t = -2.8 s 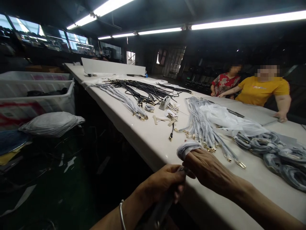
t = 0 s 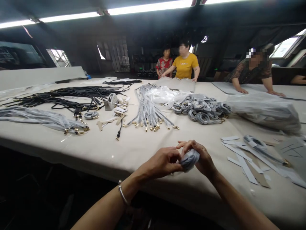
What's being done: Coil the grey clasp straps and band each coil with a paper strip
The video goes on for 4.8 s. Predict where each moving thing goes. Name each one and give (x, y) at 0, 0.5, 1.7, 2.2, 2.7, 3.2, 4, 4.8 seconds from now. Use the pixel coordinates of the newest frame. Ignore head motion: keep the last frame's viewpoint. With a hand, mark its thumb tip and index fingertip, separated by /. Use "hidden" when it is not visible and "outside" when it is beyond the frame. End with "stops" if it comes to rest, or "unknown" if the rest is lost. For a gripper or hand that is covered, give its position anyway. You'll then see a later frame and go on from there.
grey plastic-sleeved strap with gold clasps: (189, 159) (175, 160) (174, 155) (171, 154) (175, 155) (175, 154) (175, 152) (180, 160)
white paper strip: hidden hidden hidden hidden (233, 159) (246, 159) (178, 159) (175, 157)
left hand: (183, 168)/(182, 166) (172, 165)/(175, 164) (170, 161)/(175, 158) (171, 162)/(175, 156) (173, 162)/(175, 163) (172, 161)/(175, 162) (171, 152)/(170, 150) (179, 167)/(178, 163)
right hand: (193, 144)/(186, 154) (183, 172)/(177, 162) (170, 140)/(170, 132) (171, 145)/(172, 139) (232, 160)/(235, 158) (243, 145)/(241, 144) (180, 159)/(187, 160) (182, 169)/(181, 169)

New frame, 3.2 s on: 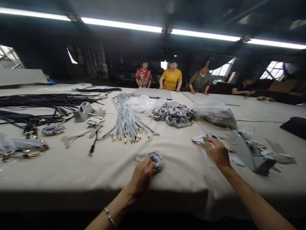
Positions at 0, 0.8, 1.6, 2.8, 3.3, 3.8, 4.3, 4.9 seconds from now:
grey plastic-sleeved strap with gold clasps: (154, 161) (153, 159) (158, 165) (154, 163) (154, 162) (155, 162) (161, 168) (170, 181)
white paper strip: (208, 153) (156, 165) (153, 164) (158, 169) (157, 167) (156, 168) (161, 167) (167, 173)
left hand: (152, 169)/(155, 169) (149, 159)/(150, 157) (157, 172)/(157, 169) (157, 175)/(160, 172) (156, 175)/(160, 172) (157, 176)/(158, 172) (163, 171)/(162, 172) (173, 176)/(172, 173)
right hand: (205, 142)/(204, 142) (158, 165)/(164, 164) (160, 174)/(160, 175) (162, 171)/(161, 169) (161, 169)/(157, 172) (160, 170)/(160, 173) (163, 164)/(162, 169) (173, 200)/(167, 171)

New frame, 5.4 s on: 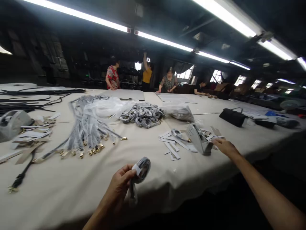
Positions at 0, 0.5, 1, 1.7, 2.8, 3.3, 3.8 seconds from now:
grey plastic-sleeved strap with gold clasps: (141, 171) (143, 167) (138, 166) (126, 170) (135, 116) hidden hidden
white paper strip: (136, 169) (139, 165) (134, 166) (123, 173) hidden hidden hidden
left hand: (138, 168)/(138, 170) (140, 165)/(140, 167) (136, 166)/(136, 167) (124, 175)/(124, 174) (101, 164)/(102, 150) (104, 157)/(106, 159) (107, 158)/(108, 162)
right hand: (212, 138)/(212, 140) (212, 137)/(211, 137) (195, 150)/(194, 153) (124, 175)/(126, 176) (133, 115)/(133, 111) (110, 127)/(108, 129) (91, 130)/(94, 129)

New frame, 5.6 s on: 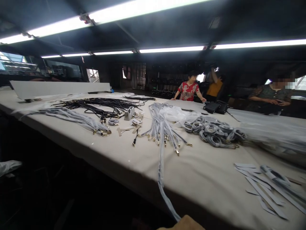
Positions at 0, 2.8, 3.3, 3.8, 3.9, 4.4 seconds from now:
grey plastic-sleeved strap with gold clasps: hidden outside (107, 184) (132, 166) (135, 168) (168, 181)

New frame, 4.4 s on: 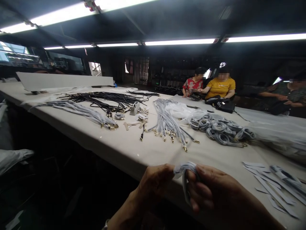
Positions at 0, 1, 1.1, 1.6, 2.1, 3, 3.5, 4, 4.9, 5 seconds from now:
grey plastic-sleeved strap with gold clasps: (187, 177) (186, 186) (189, 195) (187, 212) (196, 189) (174, 191) (178, 206) (187, 194) (189, 182) (191, 185)
left hand: (172, 172)/(178, 176) (175, 198)/(178, 195) (177, 195)/(178, 196) (185, 204)/(184, 208) (190, 199)/(195, 203) (164, 207)/(169, 202) (170, 210)/(170, 213) (181, 186)/(182, 186) (180, 200)/(185, 193) (181, 200)/(183, 192)
right hand: (196, 166)/(188, 179) (184, 200)/(186, 198) (185, 206)/(189, 211) unknown

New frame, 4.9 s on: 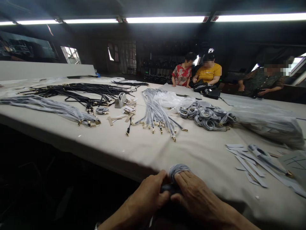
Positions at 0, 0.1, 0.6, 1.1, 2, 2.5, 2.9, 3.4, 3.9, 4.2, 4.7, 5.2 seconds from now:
grey plastic-sleeved strap with gold clasps: (177, 175) (178, 178) (187, 180) (186, 195) (217, 186) (236, 195) (237, 205) (228, 188) (222, 193) (217, 193) (212, 188) (200, 165)
left hand: (167, 196)/(172, 187) (168, 195)/(171, 187) (180, 190)/(180, 188) (181, 181)/(180, 189) (202, 176)/(200, 184) (213, 181)/(209, 189) (231, 204)/(216, 205) (228, 191)/(212, 183) (223, 197)/(218, 191) (217, 196)/(210, 188) (215, 191)/(214, 185) (196, 176)/(197, 171)
right hand: (176, 192)/(173, 186) (177, 196)/(173, 186) (182, 191)/(185, 194) (191, 200)/(205, 214) (222, 168)/(222, 193) (237, 176)/(244, 206) (239, 182)/(239, 201) (226, 163)/(236, 194) (213, 166)/(216, 192) (209, 167)/(210, 187) (207, 165)/(216, 193) (210, 151)/(207, 152)

